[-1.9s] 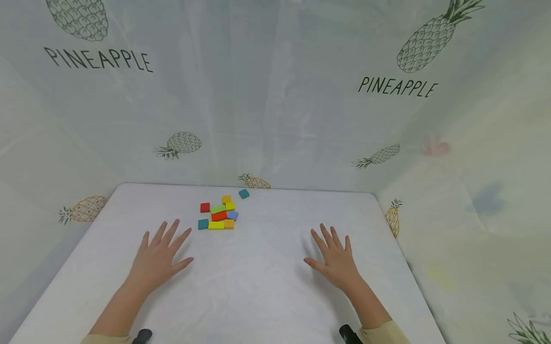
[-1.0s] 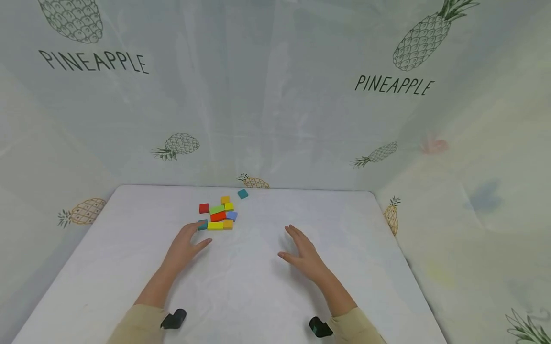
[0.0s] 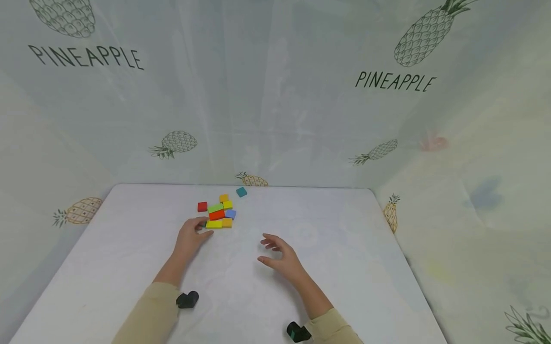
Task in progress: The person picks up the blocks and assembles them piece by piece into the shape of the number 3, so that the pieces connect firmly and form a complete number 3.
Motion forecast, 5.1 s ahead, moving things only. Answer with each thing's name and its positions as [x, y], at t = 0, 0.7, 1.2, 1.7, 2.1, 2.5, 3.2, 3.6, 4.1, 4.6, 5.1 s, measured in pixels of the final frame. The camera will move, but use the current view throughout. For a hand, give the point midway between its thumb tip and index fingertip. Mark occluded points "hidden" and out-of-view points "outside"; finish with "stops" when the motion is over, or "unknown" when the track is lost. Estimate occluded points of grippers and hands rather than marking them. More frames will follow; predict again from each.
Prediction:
long yellow block: [214, 225] [214, 224] [215, 224] [223, 224] [238, 227] [252, 235] [260, 247] stops
left hand: [208, 228] [207, 228] [208, 229] [216, 228] [231, 231] [246, 240] [254, 251] stops
right hand: [260, 250] [256, 253] [255, 250] [259, 241] [266, 239] [273, 241] [270, 250] stops

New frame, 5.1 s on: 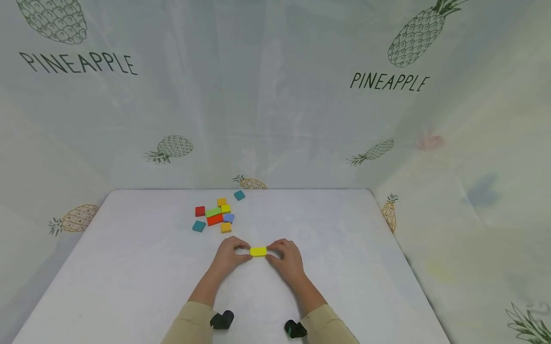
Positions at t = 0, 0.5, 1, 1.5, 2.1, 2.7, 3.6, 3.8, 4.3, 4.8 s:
orange square block: [226, 227] [226, 227] [226, 227] [226, 227] [226, 227] [225, 227] [247, 227] [254, 229] [271, 235] [277, 242]
left hand: [251, 256] [243, 246] [221, 240] [207, 242] [205, 243] [206, 243] [225, 243] [232, 245] [243, 247] [247, 252]
right hand: [266, 255] [265, 249] [245, 237] [231, 232] [227, 230] [228, 230] [249, 230] [257, 232] [274, 240] [279, 246]

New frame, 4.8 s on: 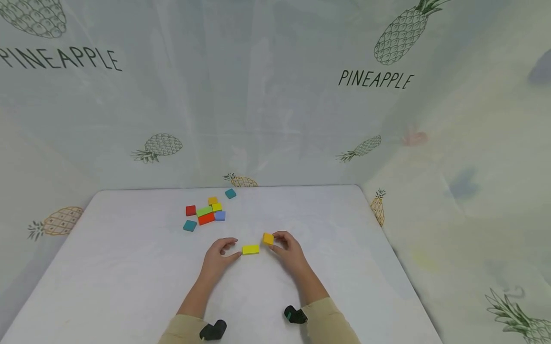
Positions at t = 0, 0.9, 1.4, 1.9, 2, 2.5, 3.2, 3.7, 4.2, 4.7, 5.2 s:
orange square block: [269, 239] [264, 248] stops
left hand: [239, 250] [241, 254] [241, 254] [242, 253] [242, 253] [242, 253] [242, 253] [236, 247] [216, 236] [199, 237] [195, 242]
right hand: [271, 244] [268, 251] [267, 252] [267, 252] [267, 252] [267, 252] [266, 251] [263, 246] [243, 231] [225, 226] [221, 221]

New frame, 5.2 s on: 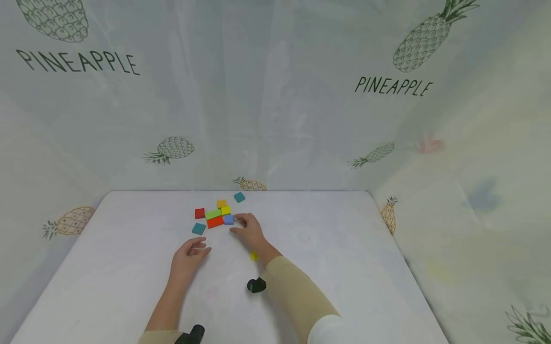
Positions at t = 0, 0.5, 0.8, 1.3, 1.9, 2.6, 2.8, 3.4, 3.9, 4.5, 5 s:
light blue square block: [228, 219] [229, 219] [228, 219] [230, 222] [248, 227] [272, 231] [275, 234] [276, 240] stops
left hand: [205, 246] [204, 246] [204, 247] [211, 246] [228, 245] [244, 247] [248, 248] [250, 257] stops
right hand: [231, 224] [230, 223] [231, 223] [231, 224] [250, 229] [275, 234] [279, 237] [280, 243] stops

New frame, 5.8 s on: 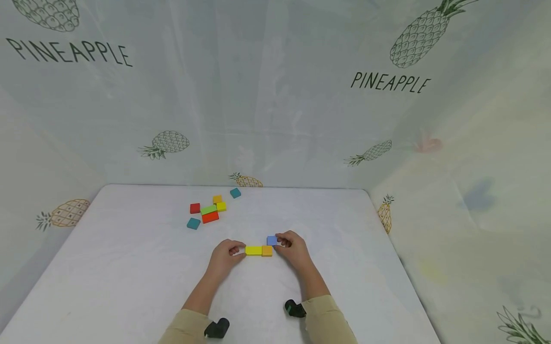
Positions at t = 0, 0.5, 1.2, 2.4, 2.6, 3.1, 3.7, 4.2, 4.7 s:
left hand: [245, 255] [245, 255] [245, 254] [189, 236] [179, 238] [170, 245] stops
right hand: [275, 244] [275, 244] [277, 243] [222, 229] [211, 230] [197, 232] stops

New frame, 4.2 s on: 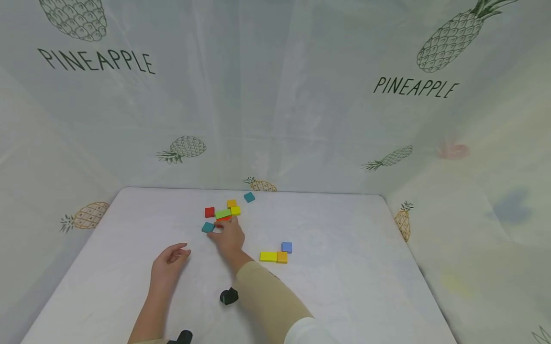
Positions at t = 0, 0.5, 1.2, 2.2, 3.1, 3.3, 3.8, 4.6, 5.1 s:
teal square block: [208, 227] [209, 229] [227, 230] [268, 239] [296, 253] [297, 254] [294, 260] [291, 269] [290, 269]
left hand: [185, 250] [188, 250] [204, 245] [244, 248] [264, 256] [263, 258] stops
right hand: [208, 232] [210, 233] [228, 233] [270, 244] [298, 260] [300, 261] [297, 266] [295, 272] [294, 273]

